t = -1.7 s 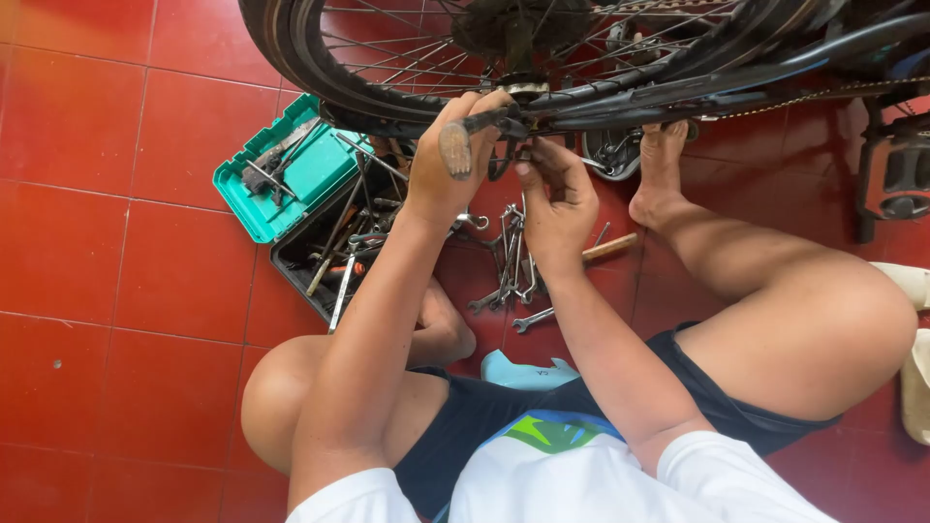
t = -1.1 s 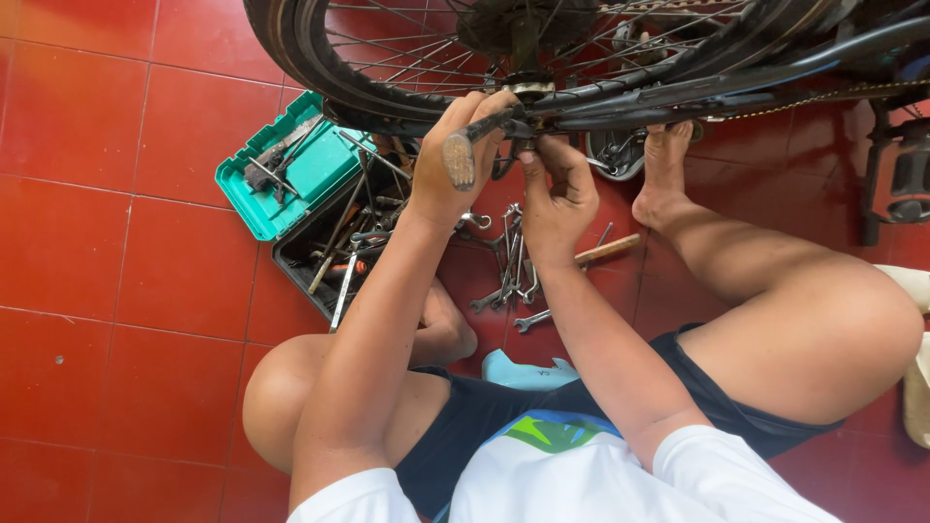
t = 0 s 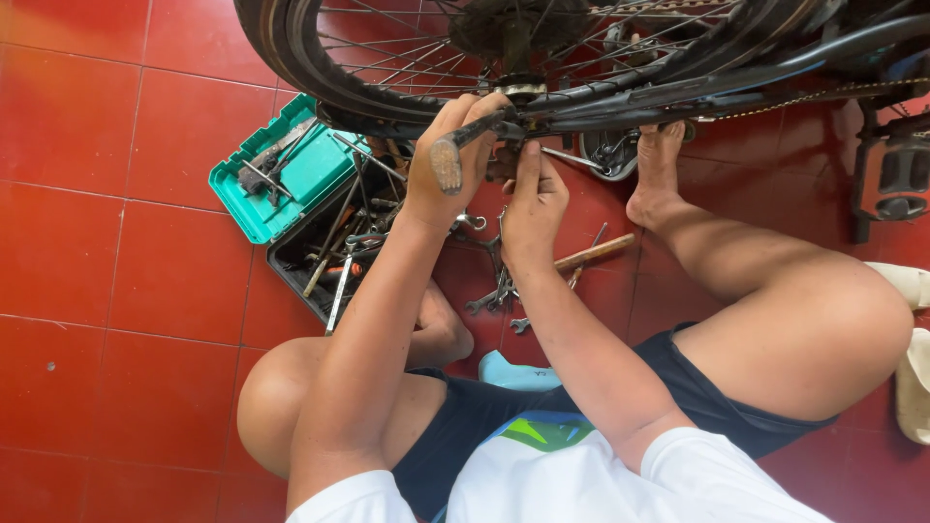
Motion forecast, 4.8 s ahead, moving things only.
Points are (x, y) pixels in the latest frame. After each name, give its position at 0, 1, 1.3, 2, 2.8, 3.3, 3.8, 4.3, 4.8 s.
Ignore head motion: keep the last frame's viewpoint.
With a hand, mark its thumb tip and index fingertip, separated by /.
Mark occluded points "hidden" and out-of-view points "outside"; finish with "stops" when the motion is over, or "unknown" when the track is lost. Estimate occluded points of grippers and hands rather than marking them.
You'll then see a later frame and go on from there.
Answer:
black metal kickstand: (474, 131) (479, 134) (414, 153) (330, 177) (363, 174) (220, 130) outside outside outside
yellow-handled paintbrush: hidden hidden hidden (539, 243) (531, 239) (533, 235) (665, 185) outside outside
left hand: (492, 134)/(505, 99) (497, 138)/(504, 100) (492, 136)/(506, 118) (445, 204)/(456, 188) (404, 193)/(422, 192) (370, 165)/(379, 146) outside (294, 14)/(278, 1) (287, 6)/outside
right hand: (534, 148)/(502, 151) (526, 149)/(522, 144) (522, 172)/(522, 175) (492, 267)/(496, 264) (532, 249)/(539, 245) (529, 245)/(537, 232) (653, 185)/(652, 171) outside (751, 3)/(821, 15)

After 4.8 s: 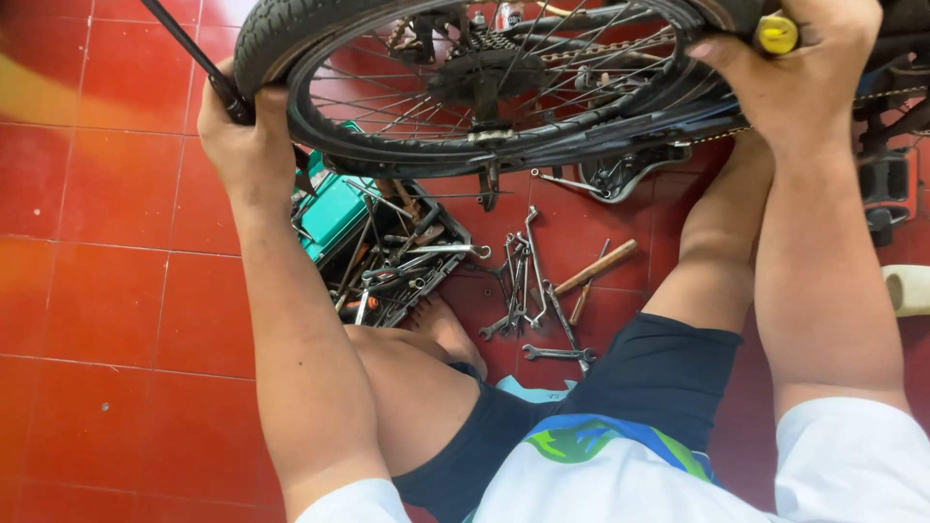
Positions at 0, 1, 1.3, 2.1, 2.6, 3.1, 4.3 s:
black metal kickstand: (208, 67) (224, 90) (227, 101) (232, 88) (237, 70) (218, 19) (244, 43)
yellow-handled paintbrush: (775, 33) (530, 176) (513, 164) (554, 164) (567, 264) (551, 260) (556, 241)
left hand: (289, 88)/(270, 67) (280, 90)/(259, 77) (282, 92)/(255, 80) (293, 89)/(269, 84) (296, 106)/(280, 91) (300, 122)/(288, 125) (314, 139)/(296, 133)
right hand: (695, 42)/(764, 46) (506, 181)/(495, 158) (496, 163)/(492, 156) (523, 143)/(526, 151) (560, 255)/(552, 262) (547, 262)/(546, 266) (547, 304)/(557, 287)

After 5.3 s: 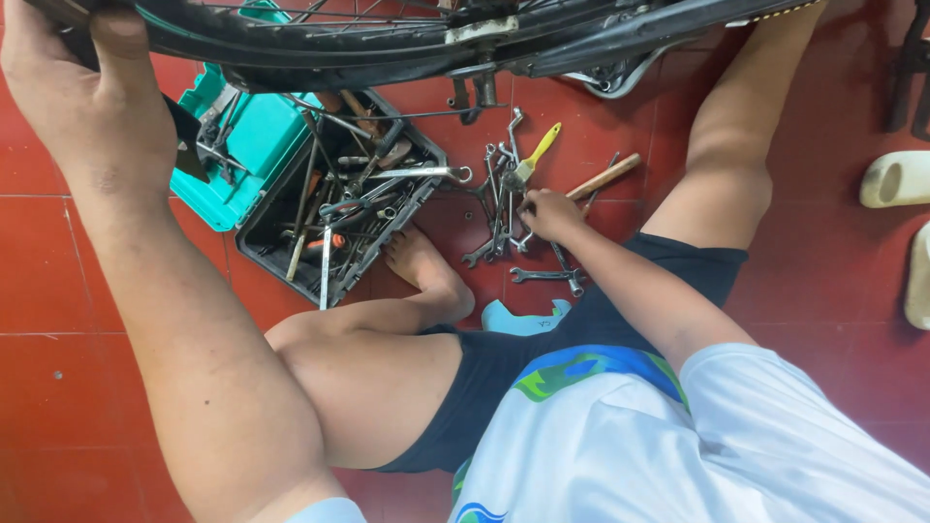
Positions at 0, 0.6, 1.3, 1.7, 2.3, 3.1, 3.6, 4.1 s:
black metal kickstand: (73, 29) (98, 55) (78, 49) (70, 46) outside (17, 3) (27, 10) (42, 28)
steel double open-end wrench: (545, 275) (545, 275) (542, 291) (529, 268) (642, 101) (520, 8) (469, 32) outside
left hand: (137, 15)/outside (147, 8)/(131, 7) (147, 3)/outside (142, 12)/outside outside (126, 10)/outside (125, 13)/outside (134, 25)/(98, 1)
right hand: (526, 215)/(529, 208) (535, 193)/(533, 187) (548, 275)/(547, 263) (540, 269)/(540, 265) (604, 113)/(656, 60) (536, 20)/outside outside (499, 33)/(506, 42)

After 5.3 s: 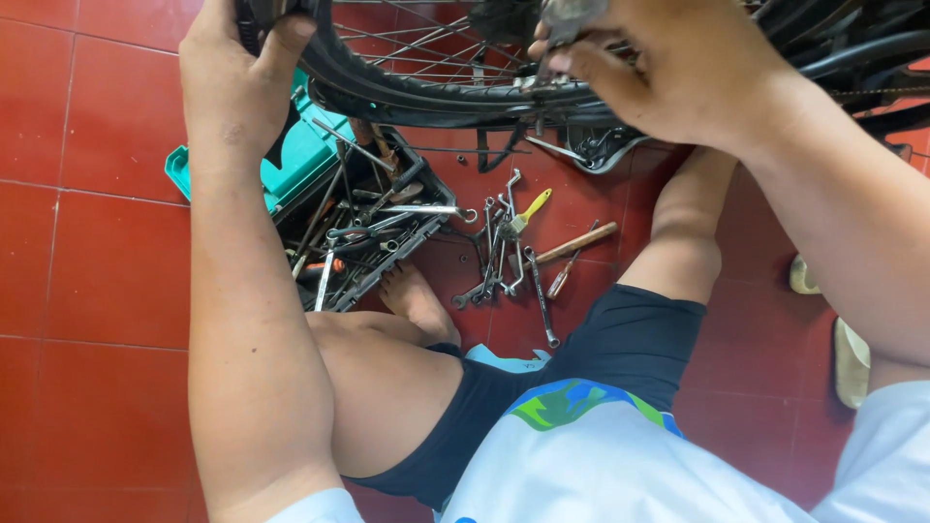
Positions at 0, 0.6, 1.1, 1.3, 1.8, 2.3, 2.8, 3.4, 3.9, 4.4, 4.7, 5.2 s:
black metal kickstand: (250, 22) (253, 31) (252, 33) (245, 29) (244, 32) (245, 35) (245, 27) (240, 15) (242, 9) outside outside outside
steel double open-end wrench: (559, 32) (583, 33) (624, 48) (550, 26) (546, 32) (602, 69) (533, 46) (545, 44) (555, 42) (512, 101) (508, 110) outside
left hand: (326, 22)/(273, 7) (321, 23)/(279, 16) (323, 28)/(273, 15) (318, 26)/outside (321, 34)/(272, 10) (321, 37)/(275, 11) (321, 26)/(274, 12) (319, 34)/(270, 4) (320, 28)/(274, 11) (319, 13)/(281, 3) (317, 25)/(275, 8) (313, 42)/(279, 9)
right hand: (576, 54)/(563, 32) (586, 62)/(579, 23) (620, 69)/(630, 34) (544, 59)/(529, 20) (555, 51)/(540, 16) (593, 88)/(589, 62) (524, 78)/(521, 48) (429, 133)/(431, 125) (551, 70)/(547, 40) (455, 142)/(455, 147) (440, 138)/(435, 133) (669, 3)/outside

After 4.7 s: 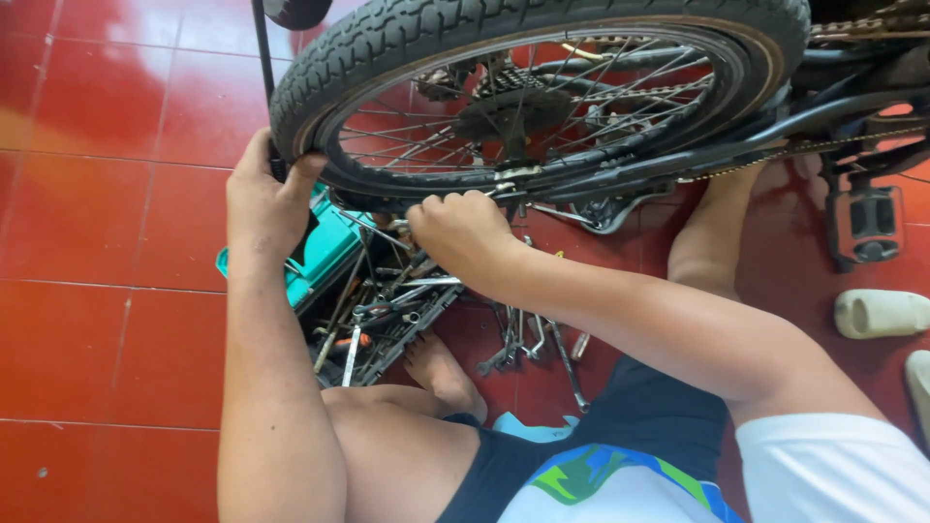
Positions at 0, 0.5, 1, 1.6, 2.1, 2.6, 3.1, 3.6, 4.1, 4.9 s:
black metal kickstand: (270, 94) (273, 96) (278, 118) (278, 116) (278, 133) (278, 129) (278, 78) (275, 100) (273, 96) (264, 78)
steel double open-end wrench: (494, 192) (576, 113) (602, 157) (619, 179) (607, 186) (602, 176) (504, 183) (538, 211) (616, 181) (502, 181)
left hand: (330, 149)/(300, 138) (327, 161)/(302, 139) (329, 157)/(304, 137) (321, 162)/(302, 140) (324, 161)/(305, 144) (325, 162)/(301, 145) (324, 147)/(304, 138) (325, 151)/(301, 145) (329, 141)/(301, 139) (311, 153)/(284, 127)
right hand: (438, 219)/(433, 216) (589, 115)/(588, 89) (621, 159)/(648, 147) (639, 187)/(668, 175) (629, 193)/(648, 185) (626, 185)/(635, 170) (421, 228)/(407, 224) (551, 211)/(533, 204) (645, 184)/(644, 176) (423, 240)/(401, 224)

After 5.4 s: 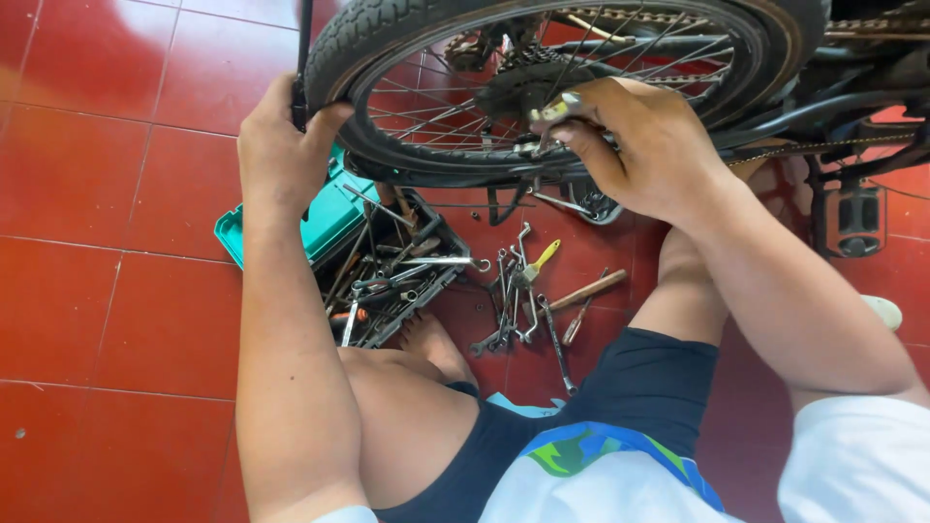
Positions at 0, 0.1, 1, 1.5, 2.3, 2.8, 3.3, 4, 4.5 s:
black metal kickstand: (301, 65) (303, 68) (307, 46) (307, 37) (308, 47) (312, 25) (310, 46) (301, 27) (300, 25)
steel double open-end wrench: (549, 122) (551, 129) (619, 165) (616, 141) (609, 134) (529, 155) (496, 142) (533, 146) (502, 170)
right hand: (563, 131)/(559, 111) (566, 140)/(562, 116) (654, 182)/(663, 158) (657, 142)/(669, 125) (638, 139)/(650, 105) (445, 187)/(422, 170) (494, 156)/(491, 125) (450, 184)/(429, 175) (467, 197)/(468, 201)

